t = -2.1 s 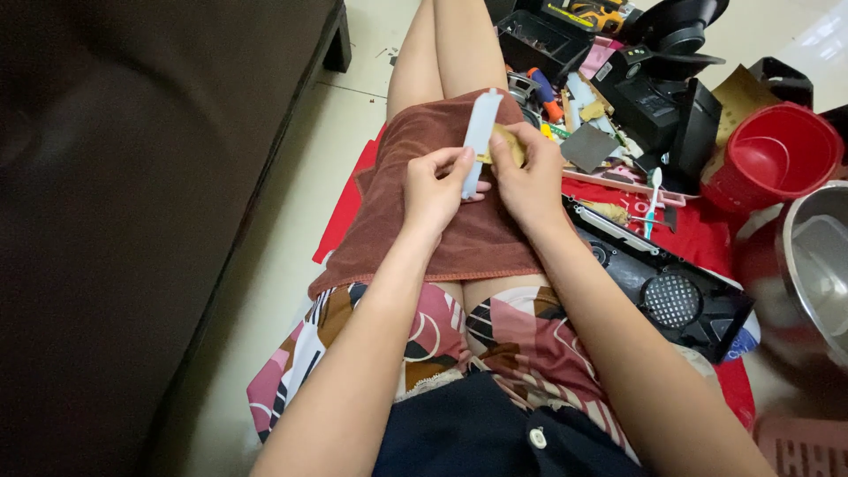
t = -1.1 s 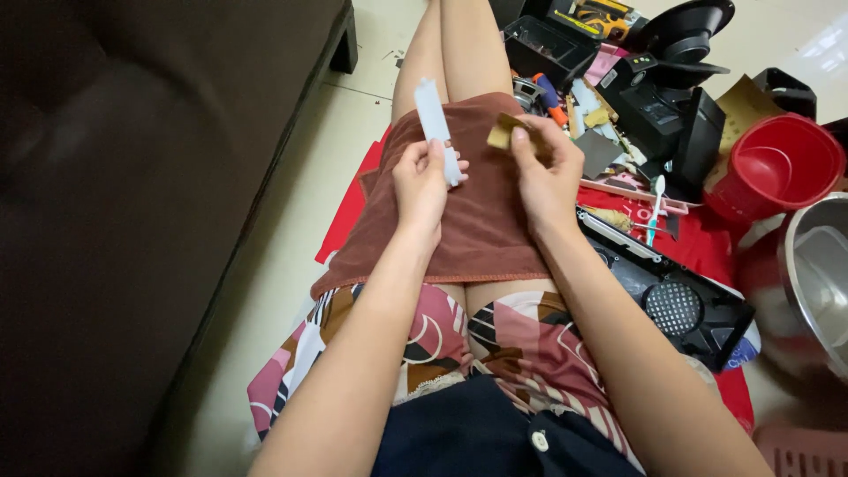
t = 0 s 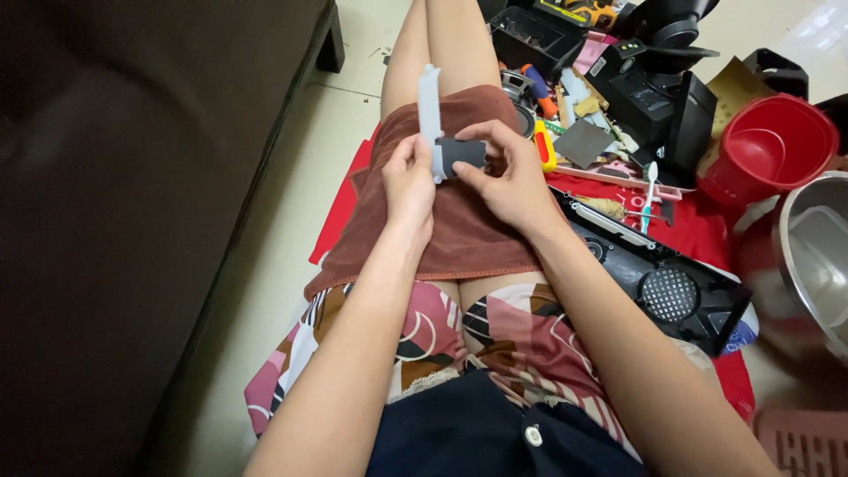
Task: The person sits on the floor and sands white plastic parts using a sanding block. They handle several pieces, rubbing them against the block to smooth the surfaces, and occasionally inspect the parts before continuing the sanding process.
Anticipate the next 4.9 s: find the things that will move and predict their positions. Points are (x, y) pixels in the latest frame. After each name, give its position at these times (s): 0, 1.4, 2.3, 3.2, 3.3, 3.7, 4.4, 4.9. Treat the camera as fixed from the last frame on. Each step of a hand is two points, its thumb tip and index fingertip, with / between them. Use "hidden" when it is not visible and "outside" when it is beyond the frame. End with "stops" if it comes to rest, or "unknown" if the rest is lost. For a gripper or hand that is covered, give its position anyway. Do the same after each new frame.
white plastic strip: (431, 123) (470, 130) (443, 127) (421, 105) (418, 104) (422, 120) (444, 125) (462, 123)
small yellow-backed sandpaper piece: (464, 156) (502, 129) (517, 109) (508, 116) (506, 116) (479, 146) (477, 149) (482, 152)
left hand: (420, 135)/(430, 129) (451, 144)/(459, 143) (438, 140)/(445, 143) (433, 115)/(431, 126) (426, 114)/(427, 122) (411, 123)/(445, 122) (438, 134)/(449, 130) (457, 136)/(465, 137)
right hand: (453, 167)/(455, 131) (489, 135)/(506, 107) (509, 117)/(519, 106) (524, 114)/(523, 112) (514, 120)/(524, 107) (485, 133)/(492, 126) (478, 136)/(483, 128) (478, 136)/(481, 129)

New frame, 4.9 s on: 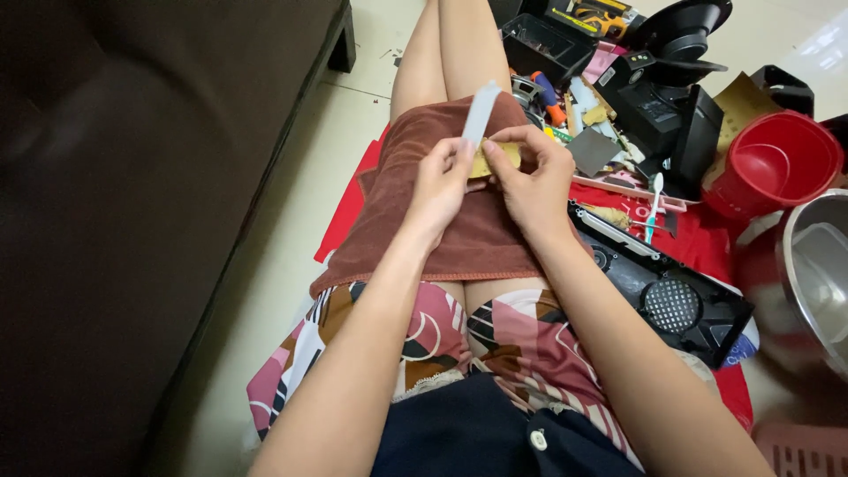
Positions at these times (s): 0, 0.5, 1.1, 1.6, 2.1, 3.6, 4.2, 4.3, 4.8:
white plastic strip: (474, 130) (459, 128) (473, 134) (497, 141) (487, 142) (497, 157) (480, 150) (488, 154) (494, 161)
small yellow-backed sandpaper piece: (494, 159) (491, 158) (500, 150) (530, 138) (516, 142) (520, 138) (502, 148) (505, 144) (509, 149)
left hand: (469, 142)/(476, 143) (474, 146)/(468, 149) (475, 160)/(477, 157) (493, 166)/(494, 165) (492, 162)/(490, 164) (483, 166)/(492, 174) (468, 163)/(479, 167) (474, 165)/(484, 172) (479, 172)/(487, 181)
right hand: (490, 143)/(493, 136) (482, 153)/(479, 140) (493, 152)/(495, 138) (528, 132)/(531, 123) (511, 135)/(513, 127) (513, 130)/(520, 135) (490, 141)/(502, 143) (498, 135)/(508, 138) (499, 138)/(510, 140)

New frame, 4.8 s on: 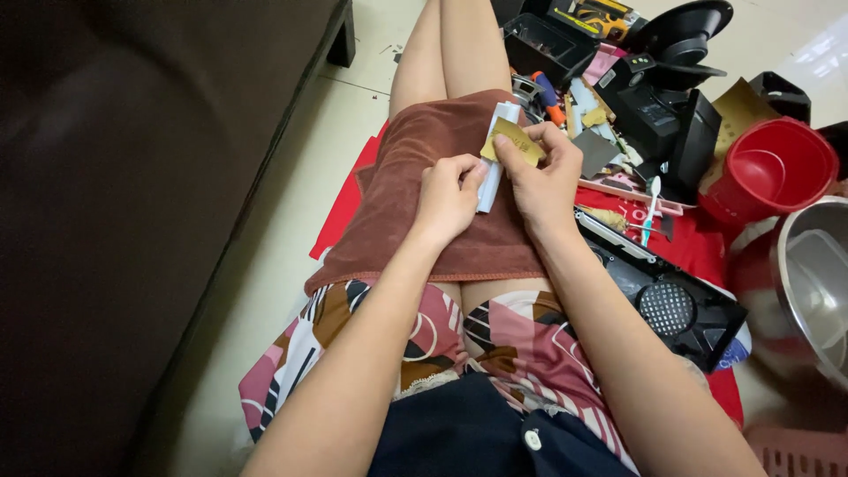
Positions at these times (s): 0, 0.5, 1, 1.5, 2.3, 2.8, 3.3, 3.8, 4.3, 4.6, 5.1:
white plastic strip: (496, 156) (484, 143) (456, 120) (499, 151) (482, 153) (459, 145) (461, 136) (468, 148) (456, 136) stops
small yellow-backed sandpaper piece: (511, 144) (506, 145) (481, 167) (508, 138) (525, 133) (488, 143) (472, 149) (504, 127) (466, 149) (486, 135) (479, 144)
left hand: (480, 167)/(488, 177) (468, 161)/(482, 163) (444, 134)/(453, 132) (483, 161)/(499, 170) (460, 152)/(473, 160) (435, 135)/(443, 152) (440, 140)/(451, 148) (451, 148)/(462, 156) (435, 138)/(447, 148) stops
right hand: (502, 133)/(513, 136) (492, 141)/(506, 138) (463, 173)/(475, 163) (500, 144)/(544, 85) (506, 139)/(527, 102) (472, 159)/(501, 92) (457, 173)/(496, 75) (500, 120)/(513, 104) (454, 164)/(490, 77) (475, 139)/(499, 86) (463, 157)/(495, 79)

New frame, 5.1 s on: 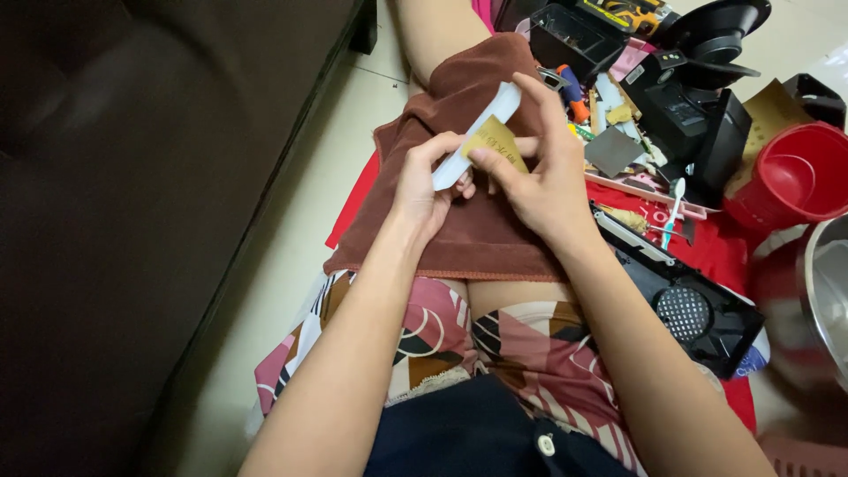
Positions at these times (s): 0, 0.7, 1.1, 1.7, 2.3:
small yellow-backed sandpaper piece: (494, 146) (525, 132) (490, 146) (496, 144) (489, 148)
right hand: (477, 158)/(514, 78) (517, 128)/(522, 90) (475, 158)/(515, 79) (482, 151)/(513, 80) (474, 157)/(521, 73)

